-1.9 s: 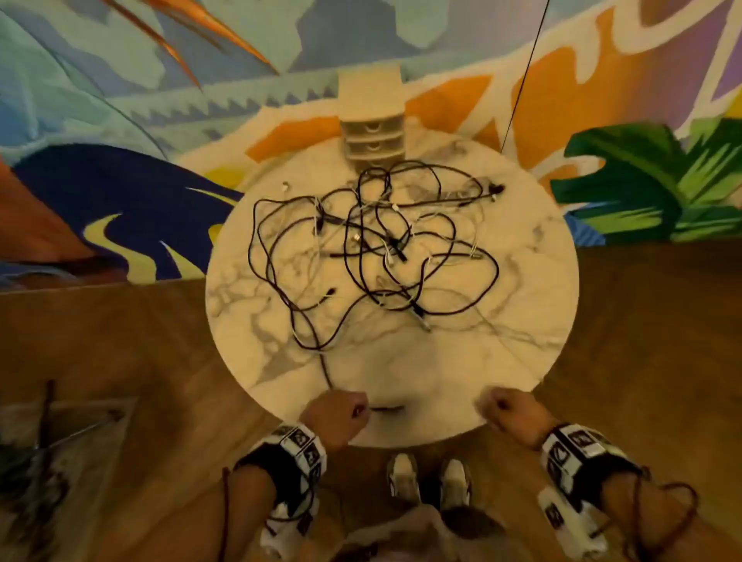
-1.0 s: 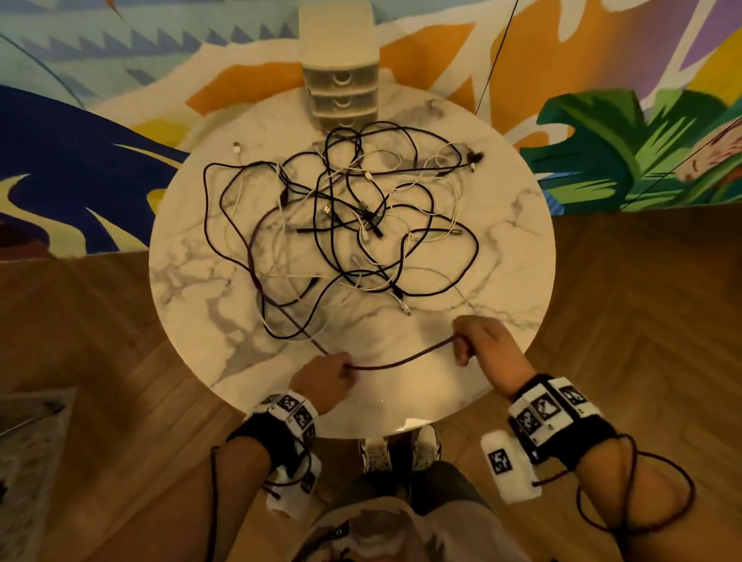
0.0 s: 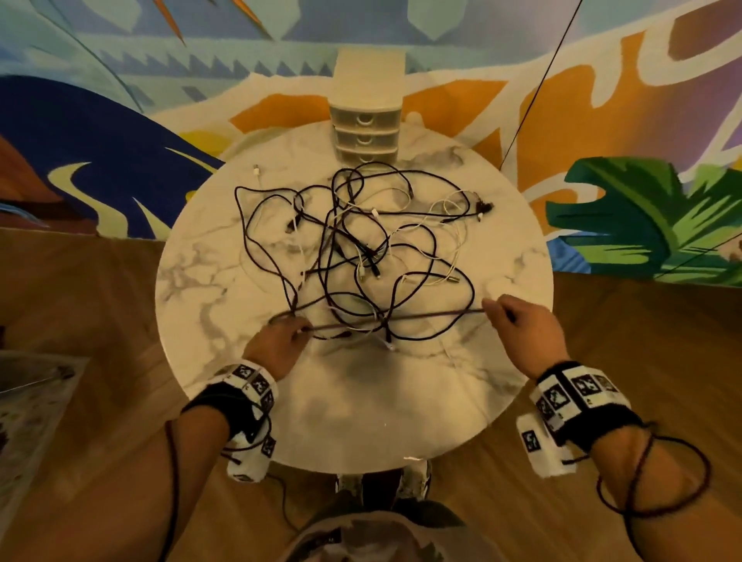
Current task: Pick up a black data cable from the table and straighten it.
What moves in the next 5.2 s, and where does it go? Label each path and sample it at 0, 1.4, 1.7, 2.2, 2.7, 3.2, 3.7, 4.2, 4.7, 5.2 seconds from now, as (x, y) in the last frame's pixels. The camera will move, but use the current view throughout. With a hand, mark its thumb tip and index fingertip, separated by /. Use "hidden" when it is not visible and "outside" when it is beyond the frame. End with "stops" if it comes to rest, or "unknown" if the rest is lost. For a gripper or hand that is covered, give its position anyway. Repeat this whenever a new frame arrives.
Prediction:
dark braided data cable: (371, 321) (389, 231) (373, 267) (357, 272) (362, 281) (371, 266) (458, 260) (569, 346) (635, 376) (620, 419)
tangle of black and white cables: (354, 249) (344, 263) (346, 258) (341, 262) (338, 260) (332, 262) (339, 259) stops
left hand: (309, 331)/(312, 331) (302, 287)/(311, 284) (315, 277)/(319, 275) (284, 290)/(287, 287) (288, 293)/(288, 280) (250, 284)/(248, 285) (333, 291)/(335, 291) (487, 309)/(501, 317) (685, 357)/(681, 356) (669, 370)/(660, 364)
right hand: (488, 302)/(503, 329) (428, 225)/(438, 253) (398, 246)/(388, 293) (390, 249)/(400, 274) (380, 263)/(404, 286) (400, 236)/(425, 264) (528, 236)/(531, 266) (626, 351)/(601, 361) (579, 369)/(587, 364) (586, 359)/(578, 369)

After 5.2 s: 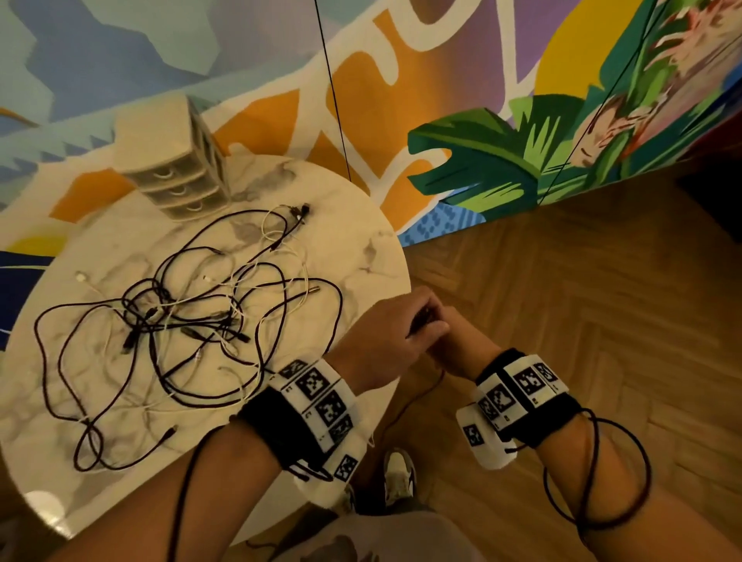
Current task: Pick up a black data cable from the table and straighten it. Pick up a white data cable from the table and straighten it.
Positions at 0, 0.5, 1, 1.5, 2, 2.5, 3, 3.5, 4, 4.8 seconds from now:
dark braided data cable: (438, 378) (413, 360) (368, 336) (351, 337) (358, 331) (393, 329) (354, 305) (372, 323) (318, 315) (341, 357)
white data cable: (238, 348) (252, 363) (262, 364) (248, 352) (249, 357) (267, 345) (289, 341) (270, 310) (284, 337) (304, 348)
tangle of black and white cables: (191, 324) (191, 324) (191, 324) (191, 324) (191, 324) (191, 324) (161, 322) (149, 324) (161, 334) (178, 324)
left hand: (445, 319)/(440, 317) (356, 398)/(358, 392) (343, 356)/(341, 357) (342, 322)/(343, 325) (337, 333)/(342, 307) (269, 351)/(269, 363) (316, 343)/(315, 347) (224, 303)/(233, 327) (266, 362)/(265, 371) (281, 353)/(287, 350)
right hand: (411, 329)/(405, 342) (396, 310)/(398, 345) (345, 303)/(333, 326) (318, 333)/(312, 351) (336, 298)/(318, 339) (429, 256)/(407, 304) (328, 277)/(300, 296) (358, 248)/(321, 292) (288, 288)/(266, 317) (317, 335)/(295, 365)

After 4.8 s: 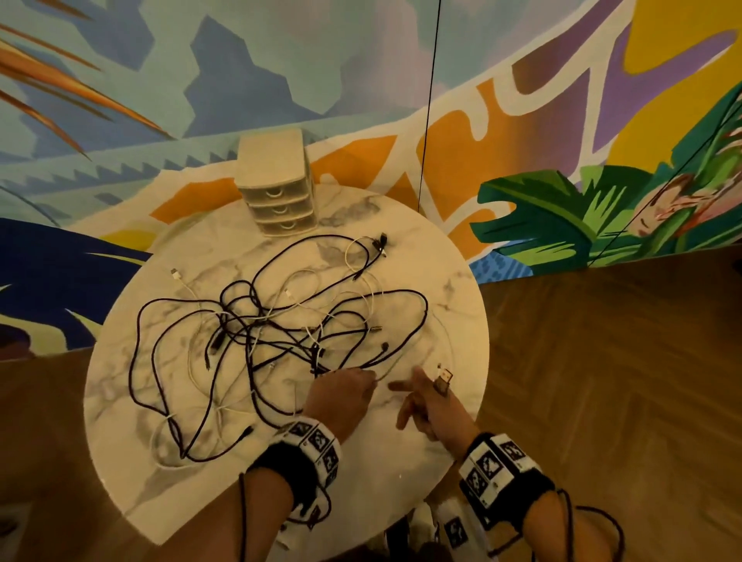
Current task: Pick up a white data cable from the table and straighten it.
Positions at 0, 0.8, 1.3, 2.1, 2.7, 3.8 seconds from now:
dark braided data cable: (438, 388) (427, 387) (440, 395) (466, 385) (458, 333) (368, 365)
white data cable: (380, 373) (381, 374) (382, 370) (396, 356) (376, 336) (352, 312)
tangle of black and white cables: (272, 330) (284, 330) (292, 335) (284, 329) (276, 327) (281, 324)
left hand: (374, 374)/(374, 372) (368, 379)/(369, 360) (344, 377)/(356, 367) (340, 320)/(345, 325) (335, 343)/(332, 343) (343, 339)/(339, 331)
right hand: (418, 362)/(389, 388) (420, 354)/(408, 372) (437, 343)/(423, 343) (474, 316)/(462, 337) (459, 293)/(437, 326) (351, 315)/(349, 346)

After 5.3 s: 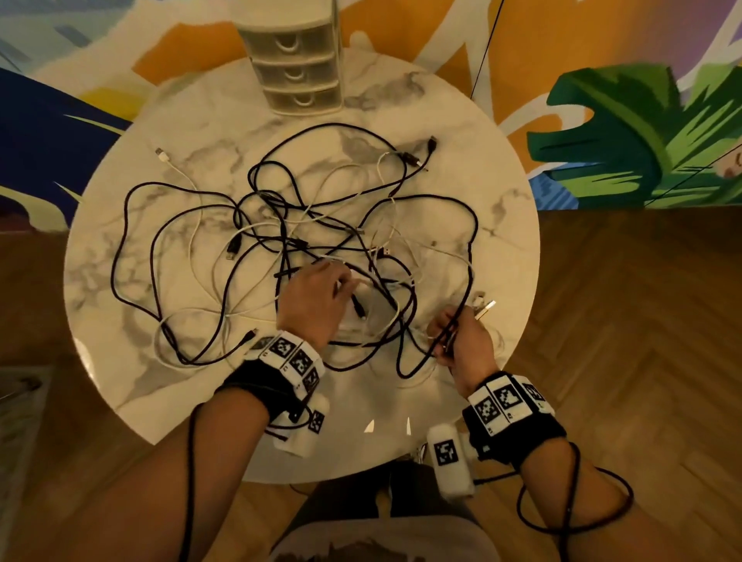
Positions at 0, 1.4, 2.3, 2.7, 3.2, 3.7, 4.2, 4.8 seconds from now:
dark braided data cable: (454, 338) (505, 310) (513, 314) (517, 326) (514, 323) (513, 324) (510, 310) (504, 298)
white data cable: (388, 301) (399, 266) (411, 256) (406, 232) (429, 252) (458, 205) (409, 222) (438, 270)
tangle of black and white cables: (296, 246) (307, 237) (306, 235) (320, 240) (313, 235) (327, 231) (322, 231) (318, 233)
left hand: (354, 278)/(349, 281) (373, 219)/(370, 228) (377, 221)/(374, 234) (325, 192)/(304, 193) (405, 266)/(396, 266) (406, 197)/(398, 209) (355, 186)/(350, 189) (423, 308)/(431, 290)
right hand: (458, 306)/(445, 319) (467, 291)/(457, 306) (477, 299)/(468, 307) (483, 305)/(474, 308) (480, 304)/(472, 315) (477, 302)/(471, 308) (463, 287)/(455, 300) (500, 258)/(507, 277)

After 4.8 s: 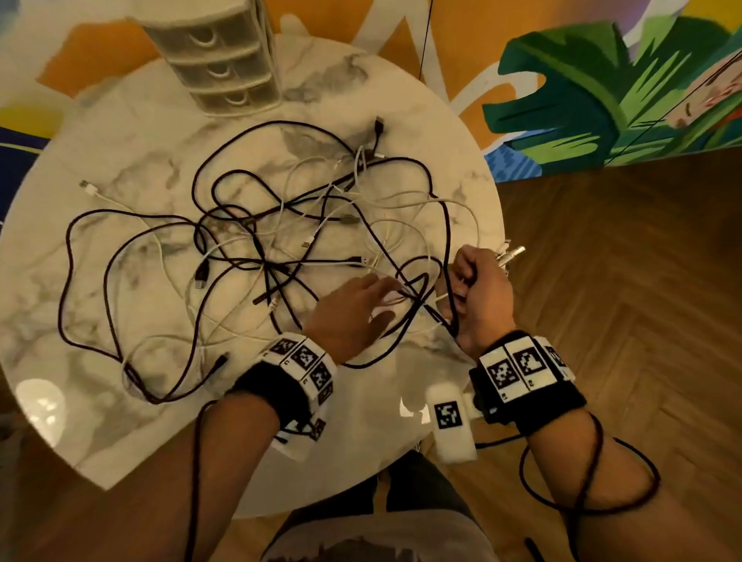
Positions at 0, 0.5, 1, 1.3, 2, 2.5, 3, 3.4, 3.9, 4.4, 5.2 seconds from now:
dark braided data cable: (470, 295) (462, 331) (457, 324) (468, 319) (448, 286) (434, 254) (475, 267) (371, 247) (402, 251) (409, 254) (423, 284)
white data cable: (400, 272) (386, 258) (411, 281) (411, 275) (389, 228) (372, 236) (364, 202) (357, 221) (340, 263) (351, 266) (333, 266)
tangle of black and white cables: (267, 249) (264, 249) (261, 254) (262, 258) (258, 255) (249, 250) (253, 243) (253, 242) (250, 247) (250, 247) (258, 241)
left hand: (391, 312)/(398, 292) (336, 235)/(339, 242) (423, 300)/(422, 281) (394, 282)/(414, 280) (349, 233)/(351, 244) (334, 267)/(315, 273) (317, 268)/(320, 266) (355, 275)/(361, 267) (312, 283)/(322, 261) (344, 279)/(350, 293) (305, 266)/(320, 270)
right hand: (461, 252)/(470, 274) (470, 251)/(481, 273) (464, 224)/(477, 252) (480, 221)/(492, 248) (470, 204)/(453, 224) (471, 154)/(459, 197) (536, 143)/(477, 156) (340, 239)/(355, 285) (383, 227)/(356, 263) (395, 227)/(363, 262) (368, 247)/(364, 288)

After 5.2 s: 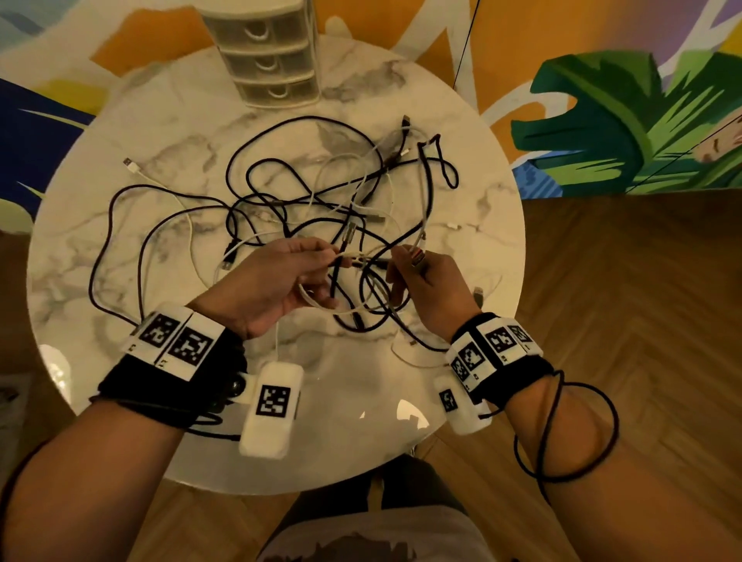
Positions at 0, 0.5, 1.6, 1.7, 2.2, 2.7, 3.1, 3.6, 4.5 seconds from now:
dark braided data cable: (446, 284) (458, 233) (488, 223) (501, 219) (530, 228) (523, 224) (522, 227) (530, 232) (517, 245)
white data cable: (362, 257) (365, 237) (345, 232) (349, 244) (335, 247) (352, 251) (401, 259) (422, 263) (449, 214)
tangle of black and white cables: (296, 226) (296, 234) (291, 243) (293, 246) (305, 243) (300, 245) (294, 242) (294, 242) (287, 222)
left hand: (335, 255)/(350, 259) (318, 256)/(315, 269) (268, 251)/(253, 295) (273, 265)/(258, 306) (205, 264)/(187, 287) (235, 299)/(219, 278) (382, 295)/(385, 275) (401, 269)/(396, 262) (396, 201)/(398, 202)
right hand: (396, 243)/(388, 283) (445, 218)/(423, 245) (480, 210)/(454, 228) (491, 209)/(469, 225) (535, 206)/(505, 214) (519, 206)/(477, 227) (523, 205)/(487, 226) (525, 211)/(497, 232) (512, 224)/(483, 248)

